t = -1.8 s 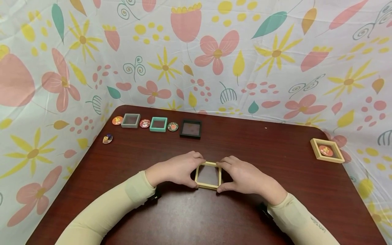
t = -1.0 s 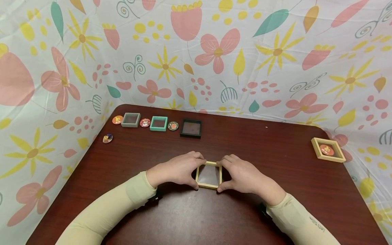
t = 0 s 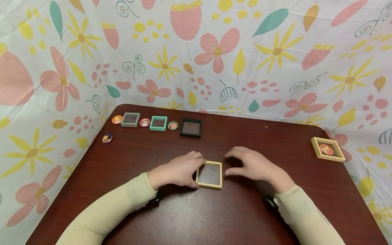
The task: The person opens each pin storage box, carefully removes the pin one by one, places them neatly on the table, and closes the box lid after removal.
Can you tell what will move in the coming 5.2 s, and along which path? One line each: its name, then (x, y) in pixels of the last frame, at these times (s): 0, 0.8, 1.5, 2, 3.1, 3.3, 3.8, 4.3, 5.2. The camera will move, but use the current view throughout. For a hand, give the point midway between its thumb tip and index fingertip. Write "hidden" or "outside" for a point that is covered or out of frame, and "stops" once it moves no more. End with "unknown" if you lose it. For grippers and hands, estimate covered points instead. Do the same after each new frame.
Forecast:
yellow square pin box with clear window: (209, 175) (209, 174) (209, 174) (209, 174) (183, 157) (168, 151) (141, 141) (130, 139) (127, 139)
yellow square pin box with clear window: (328, 149) (328, 149) (326, 148) (326, 147) (325, 148) (325, 147) (325, 147) (324, 147) (297, 134)
round orange-red pin with yellow figure: (326, 150) (326, 148) (326, 147) (325, 148) (325, 149) (325, 148) (324, 148) (324, 148) (298, 137)
left hand: (209, 176) (208, 176) (208, 176) (208, 176) (182, 154) (167, 150) (142, 141) (131, 137) (130, 138)
right hand: (233, 165) (302, 135) (333, 144) (328, 141) (330, 145) (330, 147) (328, 141) (329, 142) (305, 135)

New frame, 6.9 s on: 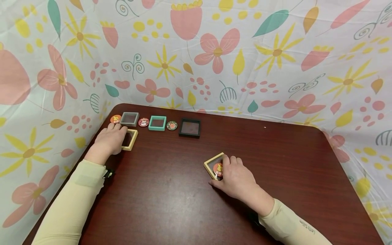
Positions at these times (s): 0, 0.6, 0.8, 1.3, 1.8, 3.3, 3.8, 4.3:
yellow square pin box with clear window: (217, 167) (217, 168) (218, 168) (218, 169) (214, 172) (209, 175) stops
round orange-red pin with yellow figure: (219, 169) (219, 170) (220, 170) (220, 171) (215, 173) (208, 177) stops
left hand: (128, 137) (131, 135) (142, 137) (190, 157) (209, 169) (207, 182) stops
right hand: (224, 170) (223, 170) (224, 171) (229, 170) (230, 171) (220, 177) stops

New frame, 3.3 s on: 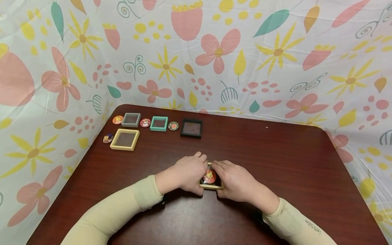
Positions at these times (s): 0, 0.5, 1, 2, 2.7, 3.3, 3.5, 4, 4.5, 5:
left hand: (208, 182) (208, 181) (208, 183) (213, 173) (215, 171) (214, 169) (214, 169) (214, 169) (213, 168) (215, 176)
right hand: (222, 177) (221, 177) (221, 177) (224, 167) (229, 156) (227, 150) (227, 153) (226, 166) stops

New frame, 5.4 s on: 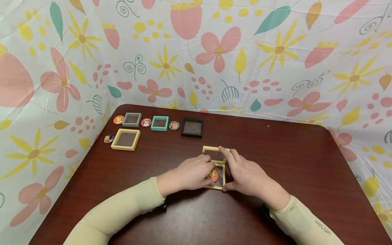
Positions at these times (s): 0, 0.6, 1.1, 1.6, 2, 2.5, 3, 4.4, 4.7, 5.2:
round orange-red pin with yellow figure: (213, 176) (213, 176) (199, 176) (164, 145) (152, 140) (149, 140) (147, 139) stops
left hand: (218, 178) (217, 178) (206, 177) (173, 147) (159, 142) (154, 142) (153, 141) (216, 145) (216, 148) (215, 155)

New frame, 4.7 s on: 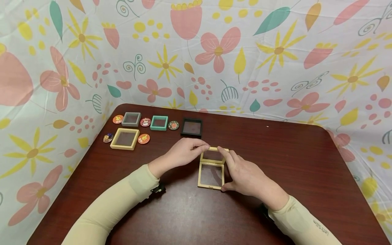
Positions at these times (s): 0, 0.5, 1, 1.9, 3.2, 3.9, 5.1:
yellow square pin box with clear window: (213, 169) (211, 171) (212, 174) (212, 175) (212, 175) (207, 172) (166, 144)
left hand: (215, 148) (215, 155) (214, 166) (214, 176) (214, 176) (211, 171) (172, 143)
right hand: (226, 169) (226, 169) (226, 175) (223, 175) (223, 176) (217, 170) (183, 137)

